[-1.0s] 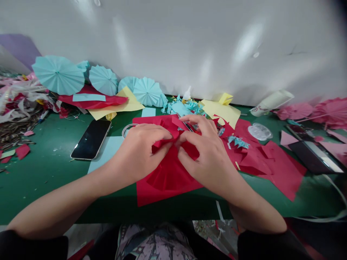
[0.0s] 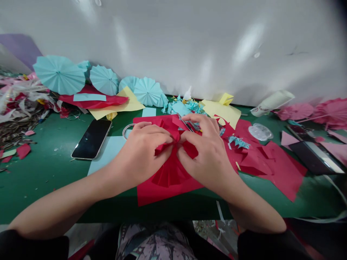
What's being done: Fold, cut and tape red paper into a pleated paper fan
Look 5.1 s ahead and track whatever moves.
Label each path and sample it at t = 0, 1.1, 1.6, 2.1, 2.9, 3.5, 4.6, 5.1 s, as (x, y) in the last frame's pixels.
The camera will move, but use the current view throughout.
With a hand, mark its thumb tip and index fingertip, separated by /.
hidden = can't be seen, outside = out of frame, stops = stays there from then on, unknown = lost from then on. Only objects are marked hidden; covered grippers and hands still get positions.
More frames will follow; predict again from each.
red pleated paper fan: (170, 157) (172, 154) (163, 149) (162, 154) (159, 156) stops
thin white tape roll: (133, 133) (133, 133) (133, 133) (133, 133) (136, 132) (163, 124) (161, 120) (160, 123)
left hand: (171, 143)/(173, 148) (169, 141)/(172, 146) (159, 132)/(158, 134) (163, 140)/(165, 141) (141, 135)/(140, 140) (164, 137)/(164, 138) (165, 134)/(166, 134) (165, 134)/(164, 136)
right hand: (182, 143)/(179, 147) (184, 141)/(179, 147) (199, 132)/(201, 141) (193, 129)/(191, 135) (180, 141)/(182, 137) (175, 134)/(171, 120) (181, 131)/(174, 131) (176, 130)/(166, 130)

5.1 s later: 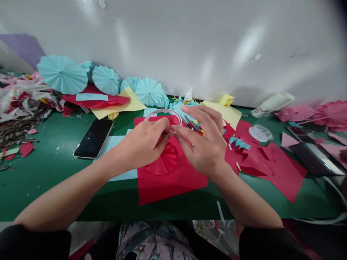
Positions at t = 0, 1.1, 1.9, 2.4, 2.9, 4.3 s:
thin white tape roll: (163, 123) (161, 120) (137, 131) stops
small white tape strip: hidden hidden hidden hidden (173, 137) (165, 152)
left hand: (168, 134)/(167, 136) (162, 126)/(160, 130) (162, 145)/(168, 141) (162, 149)/(164, 137) (160, 143)/(164, 142) (158, 145)/(164, 145)
right hand: (178, 129)/(169, 130) (178, 133)/(169, 137) (182, 135)/(182, 105) (175, 143)/(176, 126) (176, 140)/(173, 139) (168, 151)/(172, 144)

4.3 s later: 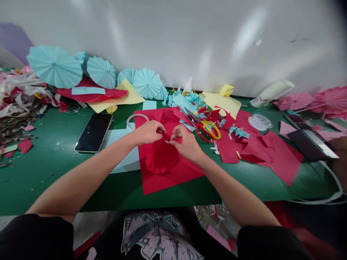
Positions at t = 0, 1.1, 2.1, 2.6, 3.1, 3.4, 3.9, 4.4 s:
red pleated paper fan: (162, 153) (164, 154) (161, 145) (164, 146) stops
small white tape strip: (167, 142) (167, 141) (167, 135) hidden hidden hidden hidden hidden
left hand: (160, 137)/(165, 136) (162, 138)/(169, 135) (160, 126)/(164, 124) (168, 137)/(172, 128) (171, 138)/(167, 134) (168, 135)/(166, 133) (166, 133)/(168, 131) (166, 134)/(172, 132)
right hand: (170, 141)/(174, 134) (168, 142)/(177, 134) (173, 133)/(175, 135) (174, 135)/(174, 138) stops

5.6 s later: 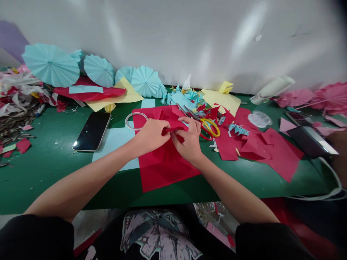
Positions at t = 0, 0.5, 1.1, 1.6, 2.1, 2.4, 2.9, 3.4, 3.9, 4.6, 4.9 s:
right hand: (173, 133)/(172, 137) (173, 137)/(171, 142) (172, 137)/(170, 143) (170, 135)/(169, 141) (171, 136)/(170, 141) (170, 135)/(172, 142) (170, 137)/(170, 142) (170, 139)/(170, 143) (172, 134)/(174, 135) stops

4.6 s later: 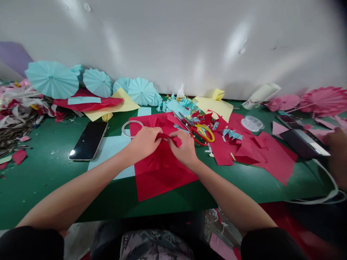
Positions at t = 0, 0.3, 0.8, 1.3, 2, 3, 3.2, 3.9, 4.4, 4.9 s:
left hand: (159, 137)/(161, 139) (160, 138)/(162, 138) (161, 140)/(163, 143) (160, 142)/(164, 144) (159, 142)/(163, 145) (160, 143)/(163, 146) (159, 142)/(162, 144) (163, 139)/(163, 144) (162, 140)/(164, 144) (156, 134)/(156, 138)
right hand: (170, 139)/(169, 138) (168, 140)/(168, 142) (166, 141)/(166, 146) (165, 145)/(166, 148) (164, 144)/(164, 148) (165, 145)/(165, 150) (167, 145)/(165, 150) (167, 143)/(164, 147) (167, 143)/(164, 148) (175, 140)/(173, 146)

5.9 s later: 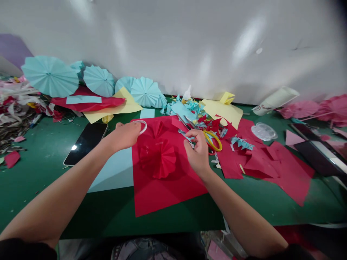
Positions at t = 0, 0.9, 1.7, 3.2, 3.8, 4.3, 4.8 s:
thin white tape roll: (137, 129) (161, 123) (155, 123) (153, 123) (153, 125) (154, 124) (155, 129)
left hand: (138, 132)/(137, 135) (160, 135)/(167, 121) (155, 136)/(167, 125) (149, 136)/(163, 133) (154, 133)/(160, 133) (155, 136)/(162, 136) (159, 137)/(167, 134)
right hand: (187, 140)/(186, 137) (163, 129)/(161, 119) (164, 129)/(165, 127) (164, 130)/(166, 132) (164, 132)/(159, 133) (165, 132)/(159, 134) (165, 133)/(160, 137)

